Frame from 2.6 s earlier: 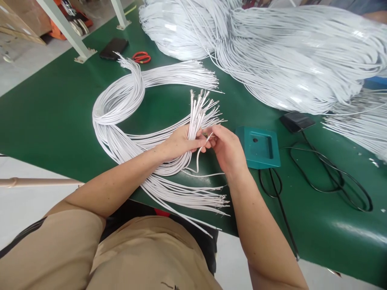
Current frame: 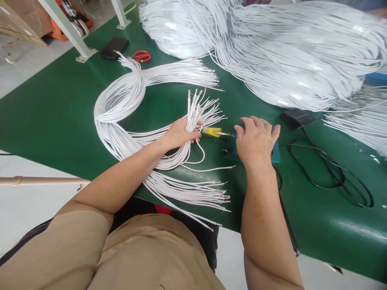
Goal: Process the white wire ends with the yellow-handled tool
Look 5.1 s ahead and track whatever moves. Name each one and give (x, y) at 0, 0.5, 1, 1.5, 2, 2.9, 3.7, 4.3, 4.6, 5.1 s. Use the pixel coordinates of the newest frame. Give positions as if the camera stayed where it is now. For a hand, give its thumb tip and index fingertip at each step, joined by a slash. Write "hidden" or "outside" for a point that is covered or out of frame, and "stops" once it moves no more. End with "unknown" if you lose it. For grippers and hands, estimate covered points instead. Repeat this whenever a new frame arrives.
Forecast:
left hand: (201, 136)/(202, 125) (205, 130)/(203, 125) (209, 142)/(204, 134) (212, 135)/(197, 132) (210, 136)/(200, 134) (209, 135)/(210, 122) (206, 134)/(208, 120) (206, 136)/(210, 123) (205, 137)/(210, 123) (203, 135)/(206, 123)
right hand: (240, 126)/(241, 120) (190, 153)/(190, 157) (216, 121)/(217, 125) (208, 124)/(211, 129) (210, 123)/(212, 129) (213, 125)/(213, 130) (210, 127)/(209, 133) (213, 130)/(208, 134) (212, 129)/(207, 135) (220, 132)/(218, 133)

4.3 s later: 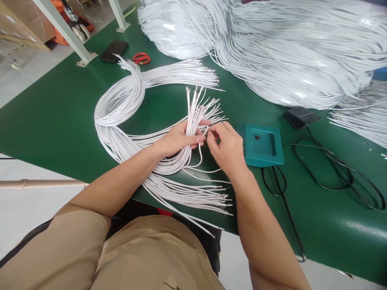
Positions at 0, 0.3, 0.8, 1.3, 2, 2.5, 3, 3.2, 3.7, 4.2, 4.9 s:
left hand: (206, 138)/(210, 124) (205, 139)/(210, 124) (203, 137)/(206, 125) (201, 139)/(204, 128) (202, 136)/(201, 123) (204, 134)/(202, 126) (208, 142)/(199, 135) (208, 142)/(199, 134) (210, 138)/(199, 132) (214, 140)/(202, 137) (207, 137)/(199, 133)
right hand: (214, 132)/(208, 136) (212, 130)/(208, 136) (221, 133)/(218, 134) (224, 133)/(219, 136) (195, 145)/(194, 148) (197, 155)/(198, 167) (225, 118)/(219, 127) (212, 122)/(213, 130) (211, 127)/(214, 134) (215, 119)/(211, 133) (211, 128)/(209, 127)

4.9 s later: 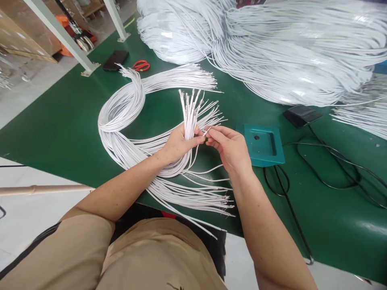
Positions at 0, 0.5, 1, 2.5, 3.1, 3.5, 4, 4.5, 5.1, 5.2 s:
left hand: (206, 139)/(198, 135) (206, 137)/(198, 134) (208, 136)/(197, 134) (205, 138)/(206, 126) (202, 140)/(203, 129) (202, 142)/(203, 130) (203, 138)/(201, 132) (205, 141)/(200, 131) (208, 141)/(197, 136) (208, 141)/(197, 136)
right hand: (209, 130)/(208, 129) (219, 119)/(208, 126) (213, 123)/(207, 129) (213, 132)/(210, 133) (225, 133)/(218, 136) (234, 130)/(233, 124) (191, 151)/(188, 151) (208, 142)/(204, 150) (209, 129)/(208, 135) (210, 129)/(208, 136)

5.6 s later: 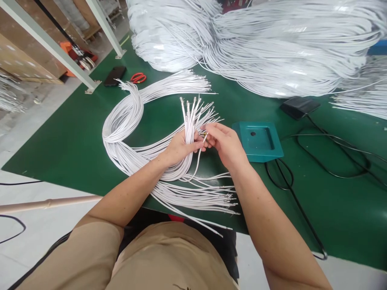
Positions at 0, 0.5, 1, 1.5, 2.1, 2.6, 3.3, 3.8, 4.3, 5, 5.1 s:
bundle of white wires: (190, 133) (186, 132) (187, 131) (189, 131) (190, 132) (186, 132) (185, 131) (188, 134) (200, 143) (191, 131) (189, 130)
left hand: (207, 143)/(195, 141) (204, 140)/(193, 139) (203, 141)/(204, 128) (201, 143)/(202, 132) (200, 145)/(200, 140) (200, 141)/(198, 126) (201, 138)/(198, 133) (203, 142)/(198, 137) (216, 158)/(207, 155) (206, 141)/(203, 127) (204, 140)/(200, 128)
right hand: (205, 127)/(203, 131) (206, 129)/(206, 135) (205, 133)/(203, 139) (218, 136)/(214, 137) (227, 129)/(226, 124) (193, 150)/(193, 152) (205, 140)/(205, 151) (247, 163)/(235, 167) (243, 162)/(237, 166) (218, 136)/(215, 135) (219, 137)/(216, 135)

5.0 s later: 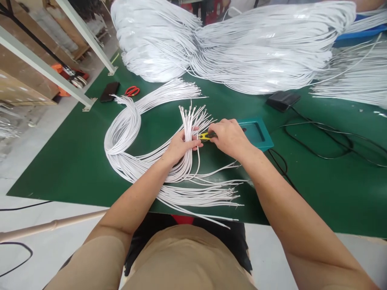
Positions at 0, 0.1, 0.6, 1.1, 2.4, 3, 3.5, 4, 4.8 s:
left hand: (202, 141)/(198, 130) (201, 141)/(196, 130) (197, 144)/(195, 136) (195, 145)/(194, 140) (198, 142)/(196, 133) (196, 142)/(194, 134) (195, 143)/(196, 135) (198, 143)/(197, 131) (197, 142)/(197, 134)
right hand: (213, 136)/(211, 135) (214, 136)/(211, 135) (213, 132)/(210, 135) (226, 127)/(227, 118) (206, 134)/(204, 134) (211, 136)/(210, 138) (222, 129)/(220, 118) (191, 166)/(191, 169) (197, 171)/(199, 177)

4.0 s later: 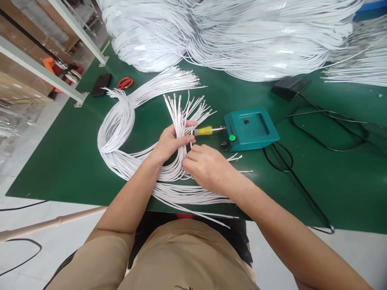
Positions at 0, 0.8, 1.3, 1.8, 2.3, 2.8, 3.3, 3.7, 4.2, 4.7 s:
left hand: (195, 138)/(194, 125) (194, 137)/(194, 128) (195, 134)/(193, 130) (197, 136)/(185, 134) (197, 136)/(185, 134) (197, 138)/(186, 134) (195, 136)/(193, 120) (196, 136)/(196, 121) (195, 137)/(197, 124) (195, 136)/(194, 125)
right hand: (188, 163)/(188, 166) (195, 168)/(198, 175) (192, 116)/(200, 121) (186, 125)/(193, 128) (190, 124)/(196, 129) (194, 125)/(197, 128) (198, 123)/(196, 125) (197, 125)/(197, 132) (197, 127)/(198, 131) (209, 128)/(206, 129)

